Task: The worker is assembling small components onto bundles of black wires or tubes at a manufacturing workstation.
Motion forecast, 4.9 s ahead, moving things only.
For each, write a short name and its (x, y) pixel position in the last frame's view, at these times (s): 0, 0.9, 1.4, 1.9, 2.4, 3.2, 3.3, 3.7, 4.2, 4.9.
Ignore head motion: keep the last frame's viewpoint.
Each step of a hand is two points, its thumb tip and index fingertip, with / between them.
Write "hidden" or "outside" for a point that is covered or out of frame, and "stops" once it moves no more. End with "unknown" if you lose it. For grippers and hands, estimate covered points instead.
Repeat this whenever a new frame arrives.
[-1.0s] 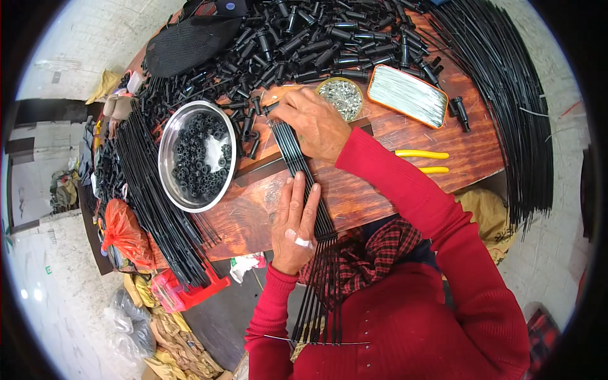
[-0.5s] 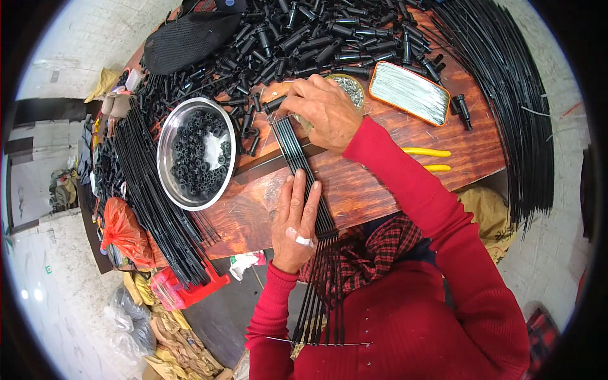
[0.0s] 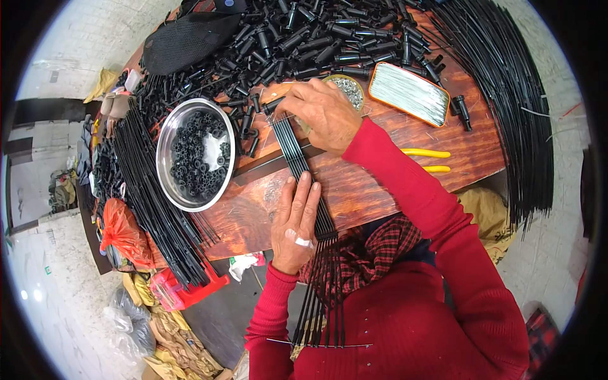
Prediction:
bundle of black umbrella ribs threaded on wires: (321, 219) (319, 232) (324, 229) (324, 235) (331, 242) (334, 235) (334, 235) (336, 230) (336, 238) (335, 238)
left hand: (306, 217)/(317, 184) (336, 224)/(319, 184) (336, 222)/(333, 192) (340, 229)/(332, 201) (340, 238)/(333, 206) (354, 246)/(345, 217) (354, 246)/(345, 216) unknown
right hand: (299, 117)/(286, 114) (337, 251)/(311, 247) (321, 268)/(319, 253) (323, 274)/(316, 261) (339, 272)/(325, 268) (291, 118)/(304, 114) (291, 122)/(304, 115) (293, 118)/(305, 106) (298, 107)/(310, 101) (301, 115)/(305, 105)

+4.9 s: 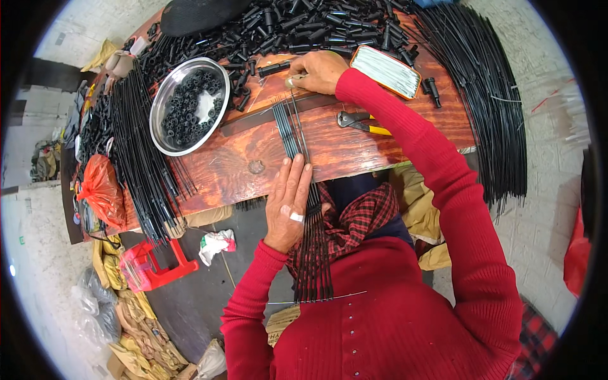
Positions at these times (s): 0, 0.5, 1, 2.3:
right hand: (290, 83)/(294, 76) (291, 82)/(296, 77) (290, 83)/(295, 78) (301, 106)/(311, 105)

